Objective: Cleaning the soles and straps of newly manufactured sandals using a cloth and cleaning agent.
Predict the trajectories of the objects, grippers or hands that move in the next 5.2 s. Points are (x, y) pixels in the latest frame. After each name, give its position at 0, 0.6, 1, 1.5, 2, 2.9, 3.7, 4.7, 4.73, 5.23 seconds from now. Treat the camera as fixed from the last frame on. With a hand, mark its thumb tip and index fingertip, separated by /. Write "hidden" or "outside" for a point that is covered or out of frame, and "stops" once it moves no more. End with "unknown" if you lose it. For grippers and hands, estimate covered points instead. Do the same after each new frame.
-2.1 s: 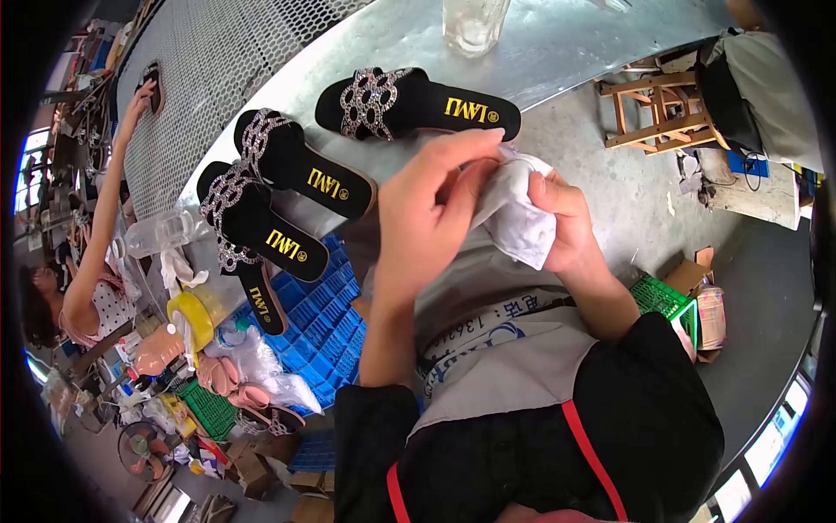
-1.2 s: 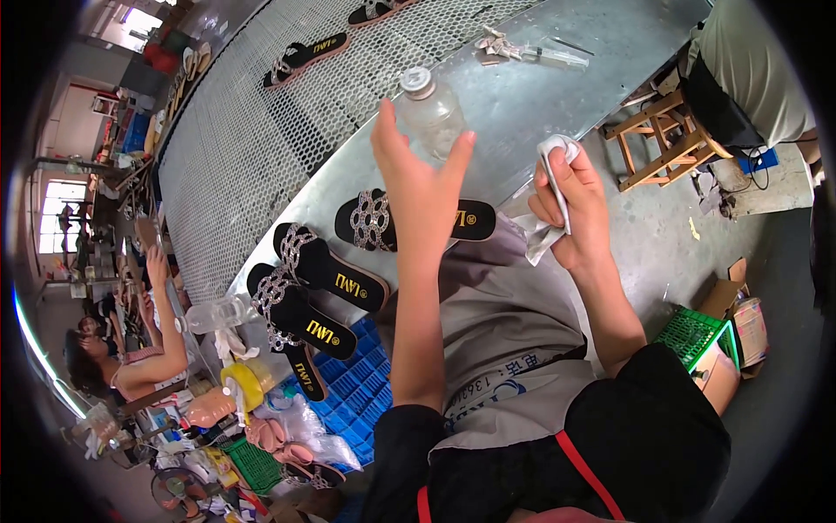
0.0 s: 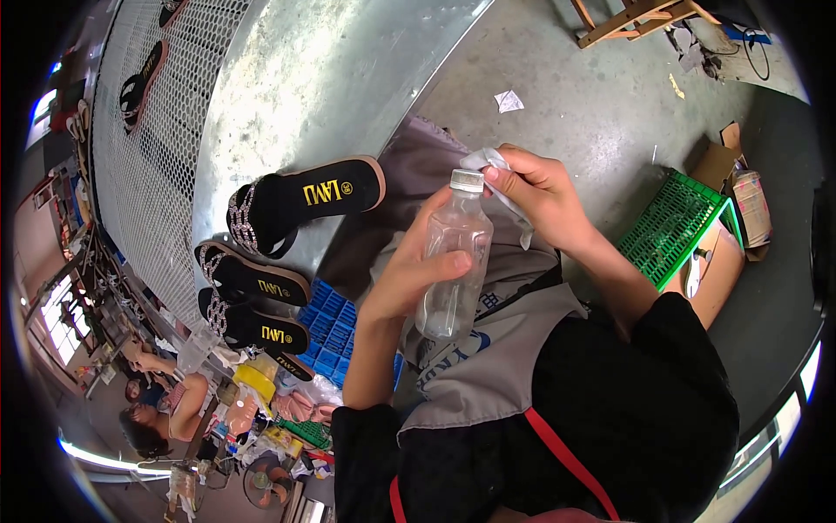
white cleaning cloth: (494, 177) (526, 157) (561, 126) (445, 152) (389, 173) (419, 208) (422, 165) (445, 170) (443, 173) (429, 185)
clear plastic bottle with white cap: (455, 261) (418, 226) (283, 50) (264, 112) stops
black sandal with rhinestone strap: (303, 200) (303, 200) (303, 200) (303, 200) (298, 199) (294, 203) (289, 209) (140, 211) stops
black sandal with rhinestone strap: (252, 275) (252, 275) (252, 275) (252, 275) (252, 275) (252, 275) (252, 275) (241, 275) (245, 272) (256, 247)
left hand: (471, 258)/(461, 187) (451, 253)/(394, 131) (331, 57)/(222, 42) (361, 210)/(272, 157) (374, 205)/(318, 151) (370, 200)/(327, 147) (366, 206)/(329, 152) (250, 239)/(216, 238) (250, 239)/(217, 237) (276, 220)/(238, 203)
right hand: (488, 171)/(475, 181) (511, 148)/(492, 143) (559, 125)/(554, 121) (465, 158)/(435, 152) (439, 181)/(406, 182) (449, 205)/(416, 201) (445, 174)/(414, 171) (447, 175)/(443, 174) (445, 180)/(441, 178) (433, 195)/(418, 189)

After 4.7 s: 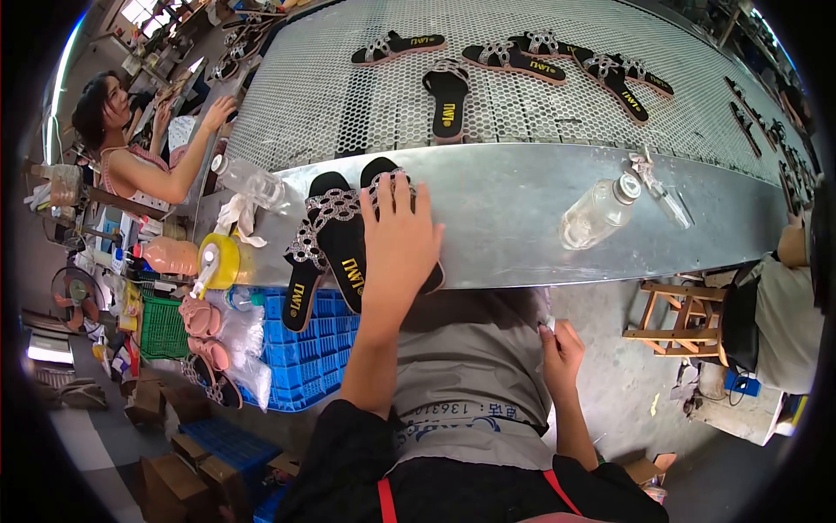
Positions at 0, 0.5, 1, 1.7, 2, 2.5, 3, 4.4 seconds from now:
white cleaning cloth: (547, 323) (544, 320) (535, 317) (472, 257) (481, 304) (465, 314) (455, 246) (467, 246)
black sandal with rhinestone strap: (395, 220) (448, 227) (450, 230) (452, 232) (456, 235) (456, 237) (461, 234) (412, 304)
left hand: (432, 215)/(424, 183) (484, 236)/(495, 203) (452, 316)/(407, 257) (476, 310)/(425, 256) (475, 314)/(430, 260) (472, 313)/(425, 258) (476, 311)/(425, 257) (403, 377)/(382, 334)
right hand: (544, 327)/(543, 324) (539, 327)/(536, 316) (530, 326)/(528, 317) (487, 278)/(478, 264) (499, 316)/(484, 303) (493, 320)/(477, 309) (477, 267)/(461, 251) (483, 271)/(472, 247)

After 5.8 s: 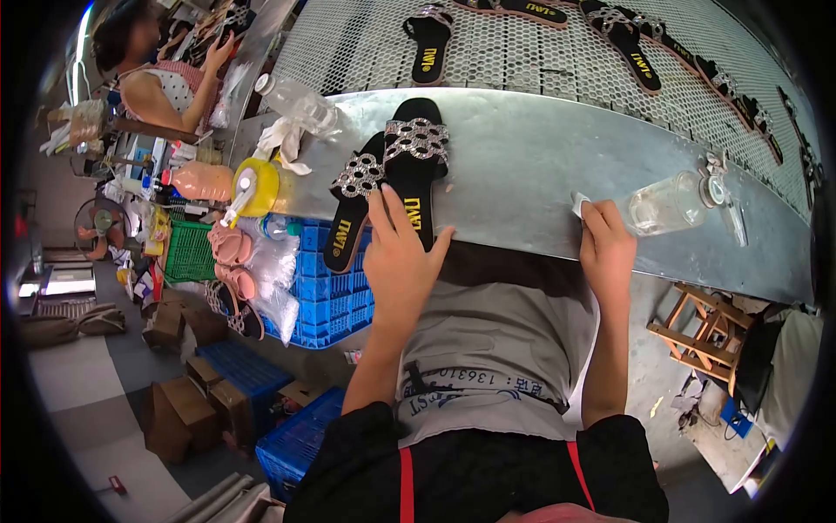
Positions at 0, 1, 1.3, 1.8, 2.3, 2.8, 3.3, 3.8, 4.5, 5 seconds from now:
white cleaning cloth: (580, 205) (503, 213) (455, 294) (591, 326) (715, 240) (667, 330) (657, 327) (727, 294) (590, 236) (552, 224)
clear plastic bottle with white cap: (673, 204) (673, 204) (673, 204) (673, 204) (673, 204) (635, 345) (631, 344) (694, 205) (673, 205) (673, 205)
black sandal with rhinestone strap: (414, 170) (494, 193) (494, 194) (516, 212) (538, 231) (538, 231) (538, 231) (538, 231) (529, 240) (525, 267)
left hand: (440, 227)/(388, 188) (477, 265)/(427, 207) (480, 267)/(429, 207) (503, 150)/(515, 122) (638, 217)/(638, 138) (627, 363)/(631, 332) (649, 333)/(634, 336) (690, 245)/(680, 177) (582, 157)/(593, 138) (543, 175)/(545, 150)
right hand: (590, 221)/(582, 205) (521, 235)/(507, 219) (478, 310)/(467, 298) (580, 319)/(575, 304) (702, 247)/(711, 229) (666, 340)/(668, 328) (657, 320)/(654, 314) (720, 292)/(728, 273) (596, 259)/(595, 241) (565, 256)/(558, 234)

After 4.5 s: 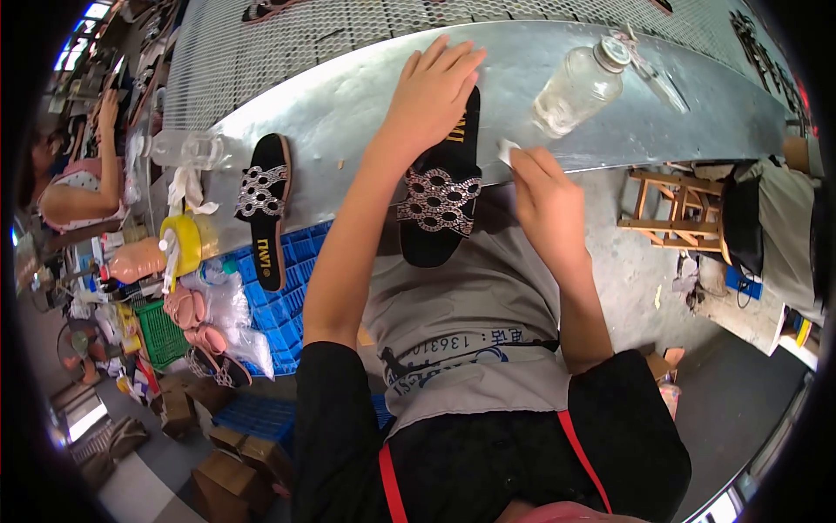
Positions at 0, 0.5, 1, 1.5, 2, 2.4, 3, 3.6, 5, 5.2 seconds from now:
white cleaning cloth: (507, 152) (460, 154) (455, 151) (461, 160) (463, 164) (520, 157) (524, 222) (518, 203) (565, 241) (560, 234)
black sandal with rhinestone strap: (444, 180) (451, 209) (452, 208) (454, 208) (454, 210) (454, 206) (448, 163) (457, 156) outside outside
left hand: (469, 76)/(476, 52) (432, 109)/(428, 84) (433, 114)/(432, 85) (433, 114)/(433, 85) (433, 114)/(434, 87) (435, 104)/(433, 82) (381, 242)/(394, 237) (458, 233)/(460, 229) outside outside
right hand: (523, 173)/(513, 154) (487, 182)/(469, 162) (480, 188)/(469, 167) (483, 189)/(474, 171) (484, 193)/(472, 172) (521, 187)/(511, 160) (524, 234)/(517, 220) (521, 226)/(511, 211) (563, 249)/(561, 242) (560, 242)/(556, 235)

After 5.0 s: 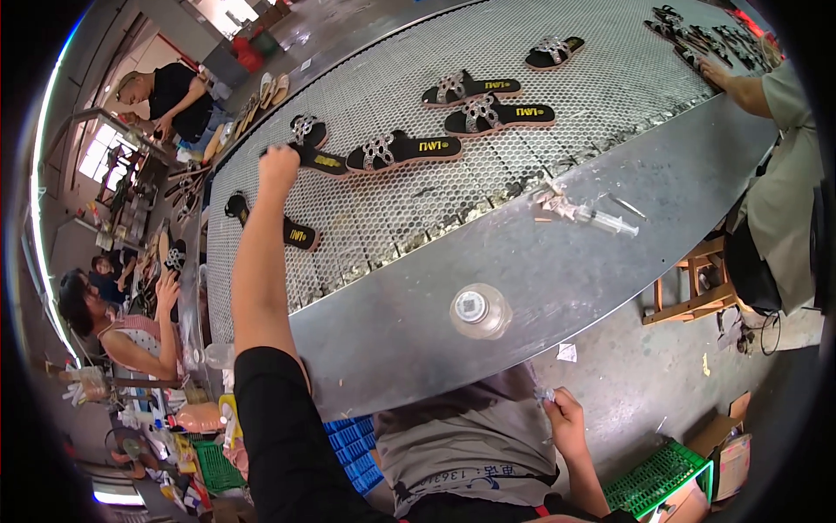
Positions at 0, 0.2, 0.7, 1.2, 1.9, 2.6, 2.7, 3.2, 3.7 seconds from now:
white cleaning cloth: (545, 396) (538, 392) (504, 404) (470, 399) (468, 395) (461, 385) (468, 393) (486, 413) (544, 392)
black sandal with rhinestone strap: (311, 160) (259, 151) (408, 354) (407, 364) (414, 357) (412, 355) (415, 355) (414, 355) (378, 331)
left hand: (284, 167)/(284, 164) (246, 165)/(240, 156) (408, 382)/(395, 353) (417, 334)/(417, 316) (425, 337)/(429, 319) (426, 336)/(428, 319) (428, 335)/(428, 319) (425, 334)/(423, 318) (461, 337)/(424, 279)
right hand: (544, 403)/(540, 398) (539, 399)/(534, 395) (504, 412)/(500, 410) (488, 420)/(472, 405) (485, 421)/(471, 406) (486, 416)/(464, 395) (486, 418)/(468, 399) (503, 429)/(490, 415) (547, 403)/(536, 390)

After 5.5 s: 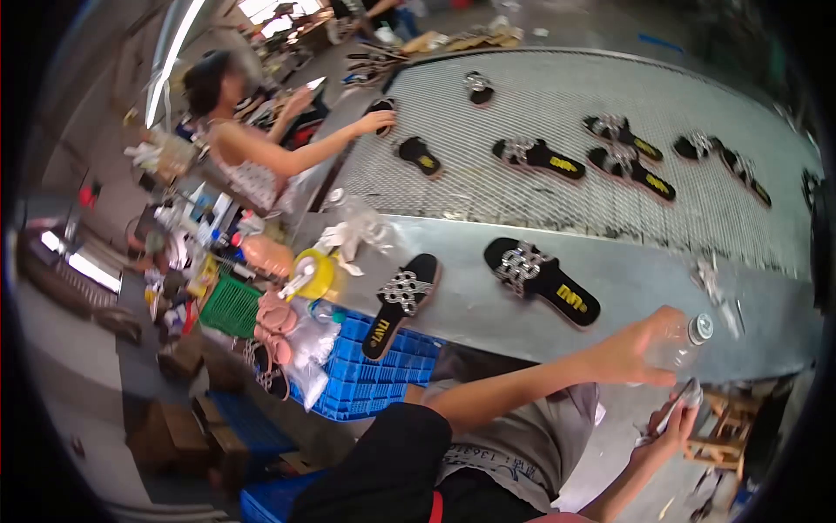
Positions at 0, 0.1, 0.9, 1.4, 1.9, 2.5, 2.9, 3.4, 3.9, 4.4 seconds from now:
white cleaning cloth: (679, 403) (671, 387) (644, 386) (593, 380) (567, 338) (557, 330) (556, 322) (559, 329) (563, 336) (564, 318)
clear plastic bottle with white cap: (674, 344) (662, 312) (656, 301) stops
black sandal with rhinestone strap: (542, 281) (542, 281) (529, 282) (536, 310) (523, 345) (506, 339) stops
left hand: (662, 381)/(677, 325) (665, 350)/(674, 287) (530, 301)/(544, 265) (553, 334)/(530, 278) (525, 384)/(523, 319) (535, 347)/(544, 300) (534, 346)/(542, 301) (534, 344)/(542, 303) (534, 343)/(545, 302) (535, 343)/(548, 307)
right hand: (683, 401)/(690, 389) (673, 384)/(680, 368) (639, 388)/(638, 376) (591, 387)/(585, 382) (570, 369)/(569, 344) (557, 360)/(559, 337) (553, 356)/(555, 336) (556, 361)/(558, 342) (561, 367)/(563, 347) (559, 358)/(563, 335)

